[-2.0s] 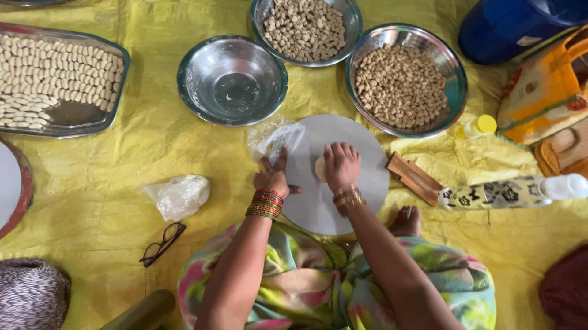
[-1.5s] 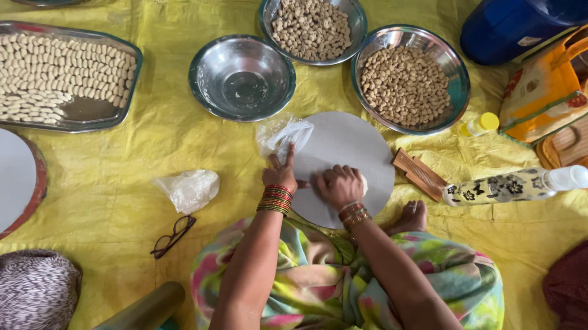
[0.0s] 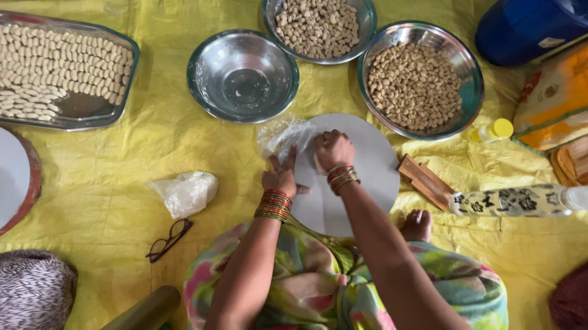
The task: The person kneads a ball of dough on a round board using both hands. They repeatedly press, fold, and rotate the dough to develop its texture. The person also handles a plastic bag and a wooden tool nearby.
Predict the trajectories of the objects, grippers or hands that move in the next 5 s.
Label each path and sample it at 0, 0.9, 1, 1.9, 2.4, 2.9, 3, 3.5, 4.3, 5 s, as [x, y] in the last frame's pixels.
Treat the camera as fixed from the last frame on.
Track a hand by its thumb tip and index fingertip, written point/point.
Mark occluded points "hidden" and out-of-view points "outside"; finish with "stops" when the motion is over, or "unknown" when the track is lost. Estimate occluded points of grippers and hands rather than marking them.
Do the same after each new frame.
pale dough ball: [325, 156] [339, 186] [339, 176] [341, 188] [345, 171] [358, 172] [351, 178] [353, 168] [346, 175] [336, 150]
right hand: [319, 137]/[321, 143] [323, 180]/[331, 178] [321, 165]/[329, 169] [330, 191]/[334, 183] [349, 146]/[349, 148] [369, 154]/[364, 154] [357, 173]/[354, 166] [331, 151]/[332, 156] [339, 180]/[340, 180] [324, 127]/[330, 136]

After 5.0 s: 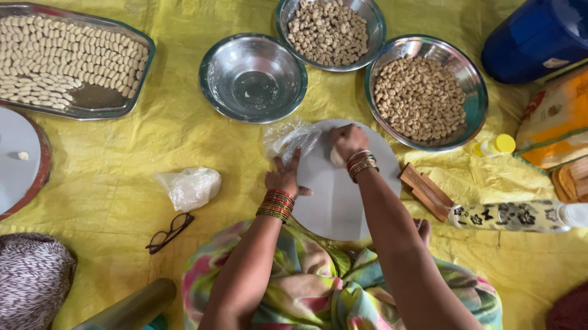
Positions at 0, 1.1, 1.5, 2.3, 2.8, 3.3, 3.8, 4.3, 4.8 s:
pale dough ball: [342, 154] [342, 172] [344, 144] [341, 151] [338, 156] [349, 187] [347, 151] [344, 180] [341, 171]
right hand: [332, 130]/[337, 140] [327, 161]/[332, 165] [344, 119]/[345, 126] [322, 152]/[328, 159] [336, 132]/[338, 139] [338, 186]/[343, 181] [343, 124]/[346, 138] [340, 187]/[345, 171] [327, 149]/[331, 161]

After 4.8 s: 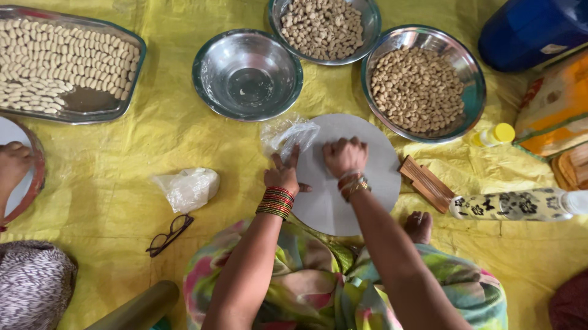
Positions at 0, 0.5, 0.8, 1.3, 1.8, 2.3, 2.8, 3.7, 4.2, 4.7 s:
pale dough ball: [344, 163] [341, 155] [349, 181] [342, 151] [343, 159] [342, 183] [348, 149] [344, 154] [342, 157] [341, 188]
right hand: [330, 142]/[334, 153] [337, 138]/[340, 142] [353, 182]/[353, 174] [337, 127]/[339, 136] [352, 152]/[346, 149] [334, 175]/[344, 170] [344, 126]/[346, 137] [329, 150]/[335, 159] [344, 136]/[343, 130] [328, 186]/[335, 175]

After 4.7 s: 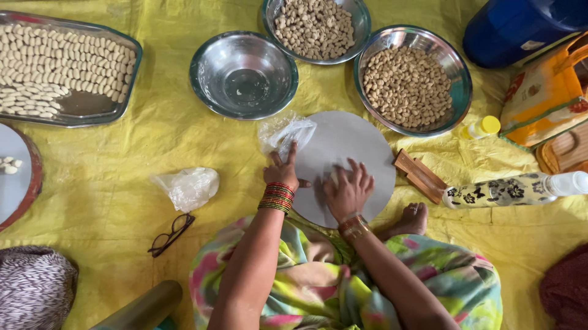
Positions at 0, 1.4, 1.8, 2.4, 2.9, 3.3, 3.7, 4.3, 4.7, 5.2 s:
pale dough ball: [342, 180] [333, 157] [354, 148] [336, 171] [334, 141] [337, 146] [353, 168] [445, 167] [346, 168] [352, 156]
left hand: [310, 185]/[292, 138] [308, 185]/[292, 137] [307, 186]/[290, 137] [307, 187]/[290, 139] [308, 185]/[291, 136] [309, 185]/[288, 138] [300, 173]/[279, 143] [295, 168]/[296, 161] [294, 159]/[294, 148] [362, 169]/[359, 147]
right hand: [329, 178]/[336, 167] [328, 137]/[331, 143] [368, 119]/[364, 126] [333, 173]/[343, 159] [333, 120]/[333, 130] [335, 143]/[337, 133] [352, 192]/[358, 164] [422, 199]/[450, 175] [347, 200]/[349, 176] [383, 167]/[380, 164]

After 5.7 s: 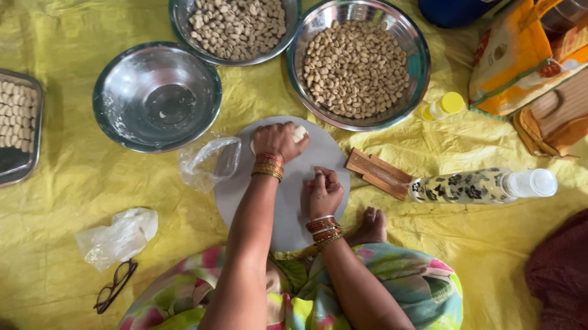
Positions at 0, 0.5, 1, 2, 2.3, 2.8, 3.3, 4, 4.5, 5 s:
pale dough ball: [285, 138] [292, 178] [300, 188] [290, 148] [291, 183] [291, 197] [285, 189] [299, 200] [282, 184] [305, 182]
left hand: [305, 136]/[291, 135] [319, 194]/[301, 170] [289, 199]/[290, 176] [276, 146]/[280, 137] [272, 191]/[288, 167] [282, 204]/[280, 180] [266, 173]/[280, 174] [305, 198]/[301, 204] [258, 180]/[262, 181] [287, 190]/[282, 165]
right hand: [319, 171]/[315, 169] [336, 170]/[330, 172] [312, 200]/[314, 170] [298, 142]/[299, 134] [304, 198]/[297, 172] [300, 211]/[295, 184] [288, 188]/[289, 175] [303, 174]/[299, 184] [324, 165]/[301, 156] [299, 188]/[314, 167]

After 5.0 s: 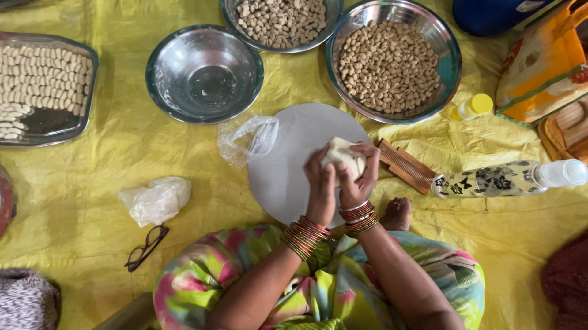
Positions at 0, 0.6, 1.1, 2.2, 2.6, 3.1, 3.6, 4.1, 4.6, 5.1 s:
pale dough ball: [343, 160] [327, 186] [327, 186] [349, 165] [324, 172] [328, 181] [320, 175] [330, 184] [338, 201] [332, 184]
left hand: [326, 165]/[322, 143] [310, 164]/[322, 172] [339, 172]/[332, 179] [324, 160]/[340, 154] [299, 152]/[323, 150] [310, 160]/[316, 174] [323, 158]/[316, 163] [327, 158]/[325, 166] [354, 197]/[348, 194] [325, 156]/[340, 135]
right hand: [339, 165]/[352, 148] [321, 182]/[323, 169] [334, 168]/[327, 174] [340, 166]/[359, 147] [321, 179]/[332, 157] [323, 173]/[325, 172] [333, 153]/[315, 154] [322, 186]/[327, 171] [332, 177]/[324, 184] [364, 149]/[353, 127]

